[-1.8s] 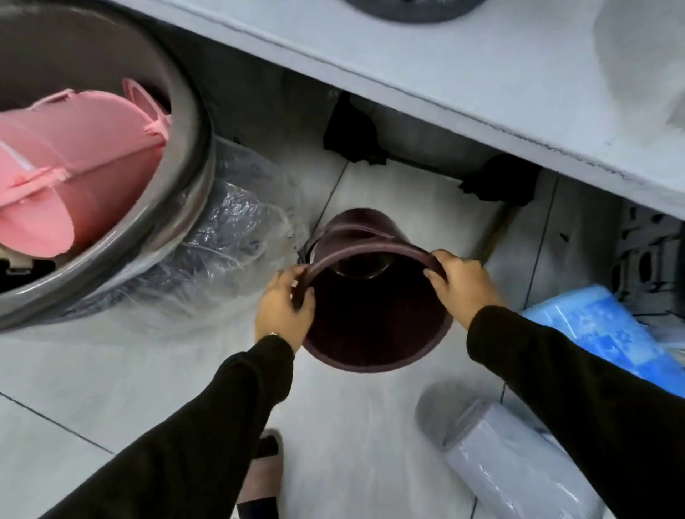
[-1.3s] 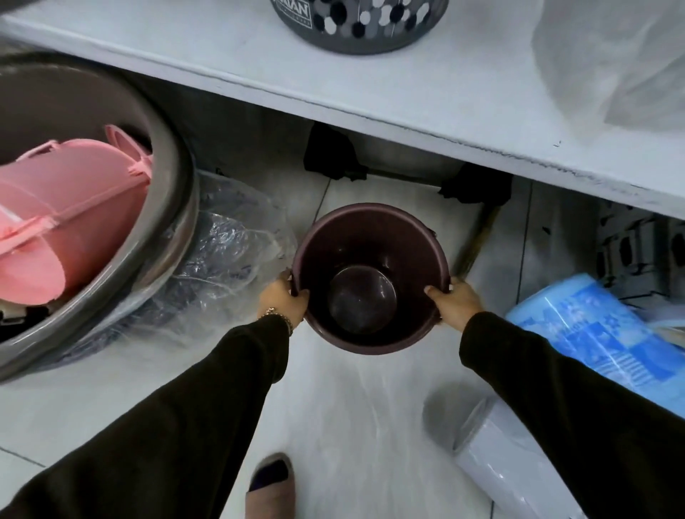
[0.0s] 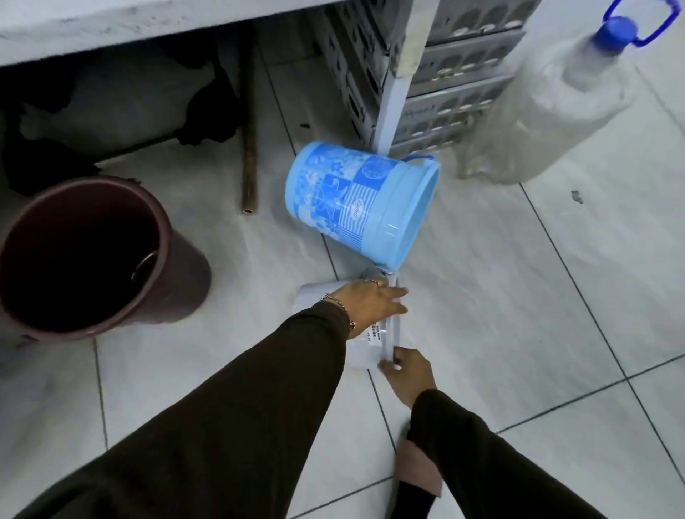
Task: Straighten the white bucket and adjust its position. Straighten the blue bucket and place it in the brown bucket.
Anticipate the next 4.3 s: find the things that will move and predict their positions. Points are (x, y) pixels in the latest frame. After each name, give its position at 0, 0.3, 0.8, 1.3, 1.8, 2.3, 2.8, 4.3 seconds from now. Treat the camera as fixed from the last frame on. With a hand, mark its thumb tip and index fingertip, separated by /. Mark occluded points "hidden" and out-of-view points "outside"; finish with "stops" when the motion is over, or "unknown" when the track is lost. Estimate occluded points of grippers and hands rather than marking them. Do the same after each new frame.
white plastic bucket: (353, 326) (347, 336) (308, 383) (302, 392) (311, 376) stops
blue patterned bucket: (362, 203) (362, 203) (362, 203) (362, 203) (358, 204) (360, 234) (377, 221) (26, 277)
left hand: (364, 302)/(404, 300) (312, 337)/(324, 337) (246, 439)/(260, 430) (293, 353)/(307, 342) (390, 262)/(378, 250) (316, 252)/(272, 226) (339, 238)/(340, 268) outside
right hand: (380, 364)/(381, 365) (364, 402)/(354, 394) (340, 453)/(328, 437) (403, 322)/(376, 278) (425, 224)/(402, 215) (425, 193)/(425, 205) (434, 230)/(437, 219) (101, 286)/(113, 255)

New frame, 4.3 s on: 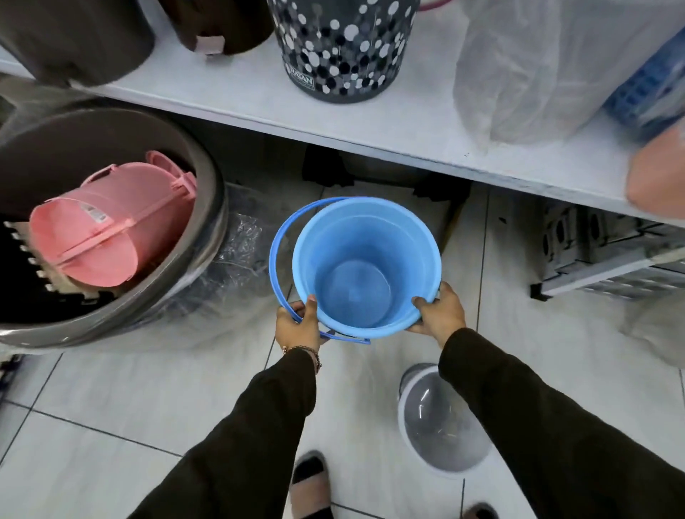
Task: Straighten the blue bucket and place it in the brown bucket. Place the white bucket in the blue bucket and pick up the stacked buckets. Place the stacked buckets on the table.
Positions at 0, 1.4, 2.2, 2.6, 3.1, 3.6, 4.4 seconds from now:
brown plastic bucket: (361, 258) (361, 258) (361, 258) (361, 258) (357, 317) (346, 304) hidden
white plastic bucket: (444, 421) (485, 401) (363, 289) (360, 310) (362, 306) (361, 301) hidden
blue patterned bucket: (366, 268) (366, 324) (366, 324) (366, 324) (357, 302) (361, 307) hidden
left hand: (314, 297)/(309, 309) (458, 441)/(444, 411) (323, 329)/(310, 308) (326, 327)/(284, 331) (325, 319)/(304, 309) (300, 334)/(265, 326) unknown
right hand: (414, 301)/(422, 284) (541, 421)/(530, 426) (416, 291)/(424, 280) (399, 323)/(429, 307) (398, 322)/(411, 312) (427, 312)/(442, 293) unknown

